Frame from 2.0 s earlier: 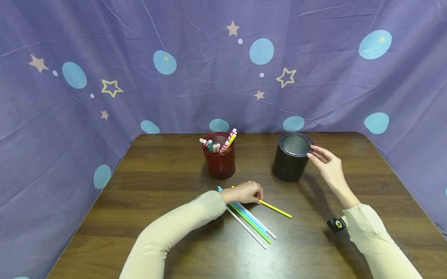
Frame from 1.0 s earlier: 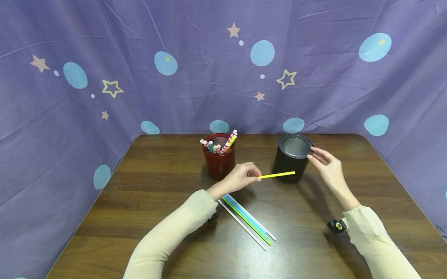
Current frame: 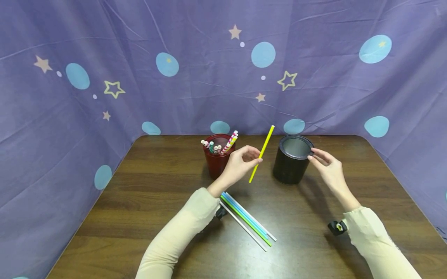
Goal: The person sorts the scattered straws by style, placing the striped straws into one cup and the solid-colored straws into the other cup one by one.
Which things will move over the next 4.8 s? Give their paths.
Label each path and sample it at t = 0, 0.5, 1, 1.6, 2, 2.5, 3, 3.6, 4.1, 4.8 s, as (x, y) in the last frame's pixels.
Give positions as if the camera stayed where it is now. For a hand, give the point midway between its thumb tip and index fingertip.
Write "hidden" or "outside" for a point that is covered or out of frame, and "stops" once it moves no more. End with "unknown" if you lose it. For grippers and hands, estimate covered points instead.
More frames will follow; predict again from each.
yellow straw: (262, 154) (261, 142) (269, 131) (280, 133) (286, 142) (293, 154) stops
left hand: (256, 157) (257, 144) (266, 134) (275, 134) (279, 139) (276, 147) (273, 155) (269, 167) (262, 179) (246, 193)

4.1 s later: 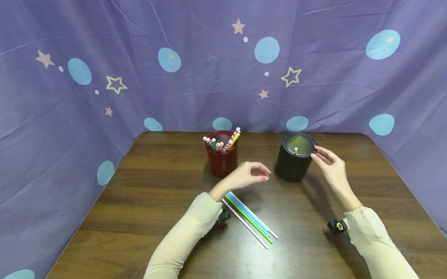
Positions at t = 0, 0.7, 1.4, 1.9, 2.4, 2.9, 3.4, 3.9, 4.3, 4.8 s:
white straw: (243, 222) (243, 222) (243, 222) (243, 222) (243, 222) (241, 224) (242, 225) (242, 224) (242, 216) (247, 204)
left hand: (264, 177) (248, 190) (237, 206) (233, 213) (232, 216) (230, 219) (231, 220) (231, 219) (233, 214) (234, 204)

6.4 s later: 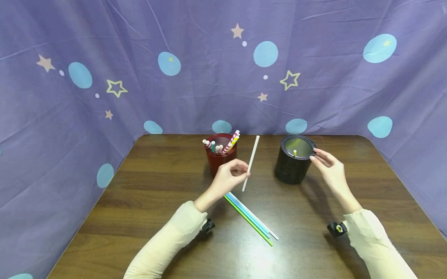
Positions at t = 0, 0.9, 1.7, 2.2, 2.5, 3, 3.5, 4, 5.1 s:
white straw: (251, 164) (257, 139) (266, 126) (278, 133) (286, 140) (286, 146) stops
left hand: (244, 171) (255, 145) (265, 131) (275, 134) (280, 138) (275, 146) (272, 158) (270, 174) (250, 201)

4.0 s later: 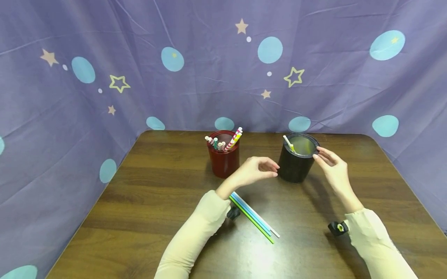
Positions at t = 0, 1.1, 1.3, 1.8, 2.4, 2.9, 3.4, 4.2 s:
green straw: (248, 216) (248, 216) (248, 216) (248, 216) (248, 216) (248, 217) (247, 217) (241, 224)
left hand: (273, 172) (252, 199) (248, 202) (240, 210) (237, 211) (237, 212) (236, 214) (232, 216)

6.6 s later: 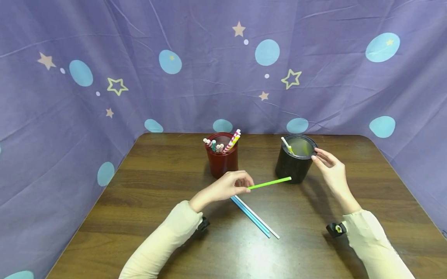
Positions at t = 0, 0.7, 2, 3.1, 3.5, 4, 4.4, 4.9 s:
green straw: (258, 186) (268, 155) (271, 125) (288, 149) (305, 153) stops
left hand: (246, 189) (259, 163) (269, 132) (279, 141) (275, 146) (271, 156) (269, 166) (264, 177)

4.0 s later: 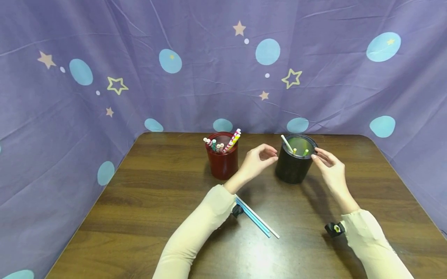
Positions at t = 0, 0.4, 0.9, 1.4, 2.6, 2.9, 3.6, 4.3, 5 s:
blue straw: (246, 212) (246, 212) (246, 212) (246, 212) (246, 212) (246, 212) (245, 211) (239, 219) (241, 217)
left hand: (271, 156) (269, 166) (264, 177) (255, 188) (238, 205) (236, 207) (235, 208) (231, 211) (230, 213)

